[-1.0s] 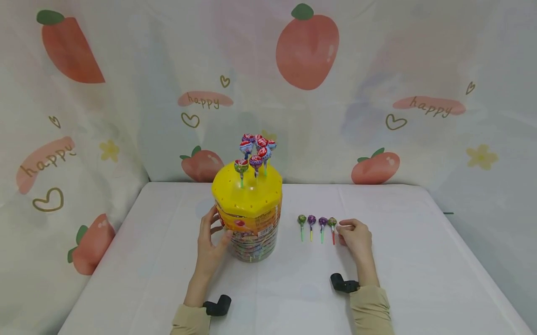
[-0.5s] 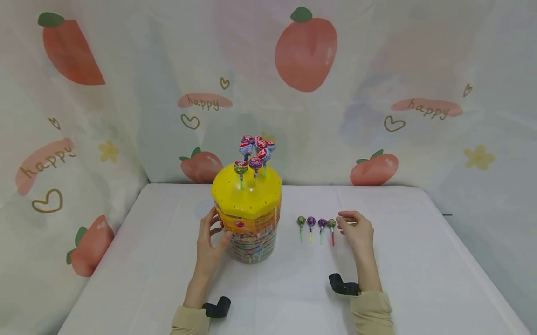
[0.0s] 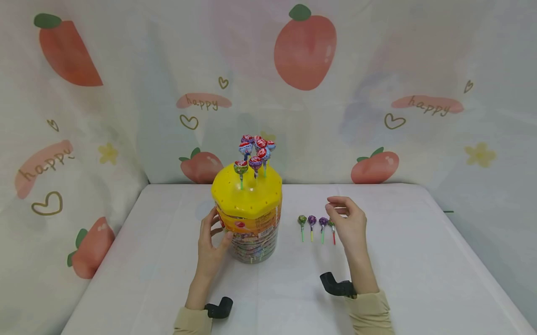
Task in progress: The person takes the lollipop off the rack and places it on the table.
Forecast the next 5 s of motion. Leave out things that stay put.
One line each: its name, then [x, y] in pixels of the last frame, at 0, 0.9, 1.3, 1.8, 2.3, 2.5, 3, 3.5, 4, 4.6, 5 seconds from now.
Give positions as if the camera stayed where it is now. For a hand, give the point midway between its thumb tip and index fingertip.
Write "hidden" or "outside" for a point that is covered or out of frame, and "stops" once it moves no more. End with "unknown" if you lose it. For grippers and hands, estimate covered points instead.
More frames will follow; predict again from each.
blue lollipop with green stick: [263, 155] [263, 155] [263, 155] [264, 155] [264, 156] [265, 156] [271, 149] [285, 160] [309, 180] [313, 197] [316, 200]
right hand: [337, 202] [305, 181] [289, 170] [278, 162] [277, 161] [277, 161] [282, 155] [296, 165] [318, 185] [323, 203] [326, 205]

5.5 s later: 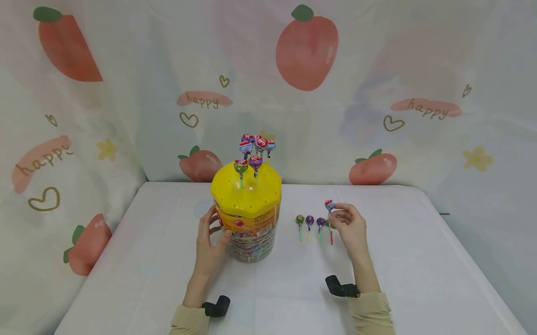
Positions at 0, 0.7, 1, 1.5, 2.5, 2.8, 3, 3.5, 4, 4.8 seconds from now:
blue lollipop with green stick: [330, 206] [342, 214] [341, 219] [338, 222] stops
right hand: [340, 211] [353, 219] [352, 224] [352, 227] [358, 220] [359, 212] [357, 206] [322, 200] [295, 186] [269, 170]

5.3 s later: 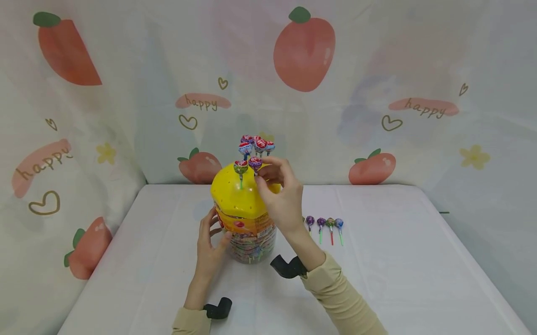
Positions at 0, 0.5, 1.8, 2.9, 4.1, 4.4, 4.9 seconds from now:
purple lollipop with yellow stick: [255, 164] [257, 158] [321, 194] [340, 205] [349, 219] stops
right hand: [268, 169] [270, 164] [329, 199] [351, 210] [361, 225] stops

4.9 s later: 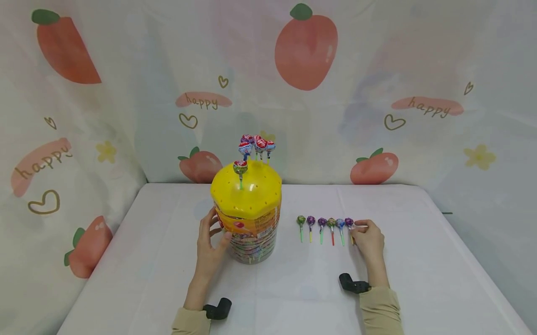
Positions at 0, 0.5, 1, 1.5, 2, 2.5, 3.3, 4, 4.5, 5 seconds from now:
green lollipop with green stick: [240, 167] [240, 167] [240, 167] [240, 167] [240, 167] [240, 167] [238, 166] [238, 165] [244, 169] [269, 194]
right hand: [363, 227] [364, 222] [354, 210] [341, 200] [309, 190] [274, 182] [251, 172] [250, 168] [256, 171] [279, 196]

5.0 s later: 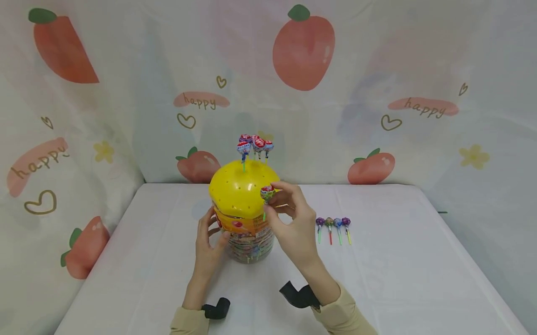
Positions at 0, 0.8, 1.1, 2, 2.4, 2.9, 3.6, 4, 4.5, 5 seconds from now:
green lollipop with green stick: [267, 194] [287, 222] [290, 222] [300, 234] [300, 238] [300, 241] [277, 252] stops
right hand: [278, 195] [295, 223] [298, 225] [310, 237] [312, 241] [313, 244] [312, 240] [311, 230] [309, 221] [302, 193]

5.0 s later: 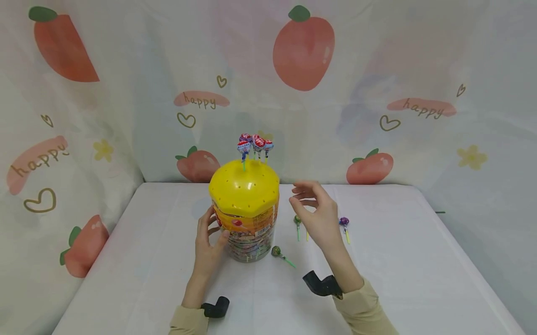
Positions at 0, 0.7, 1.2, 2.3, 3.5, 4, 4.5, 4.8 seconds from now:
blue lollipop with yellow stick: [258, 143] [258, 143] [260, 143] [282, 149] [310, 232] [307, 242] [307, 247] [306, 247]
right hand: [301, 192] [278, 156] [271, 146] [290, 150] [318, 229] [317, 242] [318, 246] [321, 244]

